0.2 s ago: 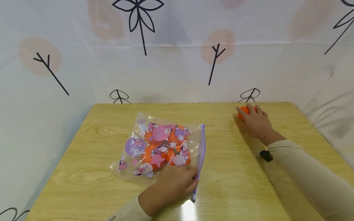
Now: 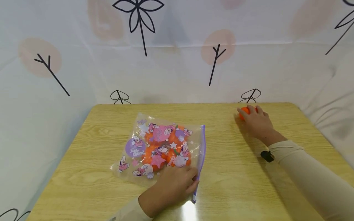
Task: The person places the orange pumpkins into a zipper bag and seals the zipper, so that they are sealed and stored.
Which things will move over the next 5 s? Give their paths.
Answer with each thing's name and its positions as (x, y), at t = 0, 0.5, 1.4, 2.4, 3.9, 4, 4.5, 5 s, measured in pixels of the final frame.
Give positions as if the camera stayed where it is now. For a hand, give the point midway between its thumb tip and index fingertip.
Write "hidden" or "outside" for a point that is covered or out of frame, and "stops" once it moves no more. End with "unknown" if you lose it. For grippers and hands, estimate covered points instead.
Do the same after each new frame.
small orange pumpkin: (248, 114) (245, 113) (231, 122) (222, 133) (215, 157) (214, 157) (208, 157) (205, 157)
right hand: (246, 117) (245, 116) (232, 121) (224, 130) (216, 147) (216, 147) (214, 148) (213, 150)

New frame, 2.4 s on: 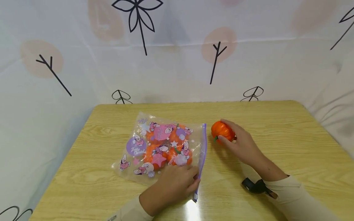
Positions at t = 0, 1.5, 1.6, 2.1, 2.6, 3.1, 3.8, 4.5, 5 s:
small orange pumpkin: (222, 131) (214, 154) (213, 154) (207, 155) (204, 155) (201, 155) (198, 153) (197, 153) (195, 153)
right hand: (225, 129) (217, 146) (217, 146) (215, 147) (214, 149) (213, 151) (212, 152) (210, 153) (209, 151)

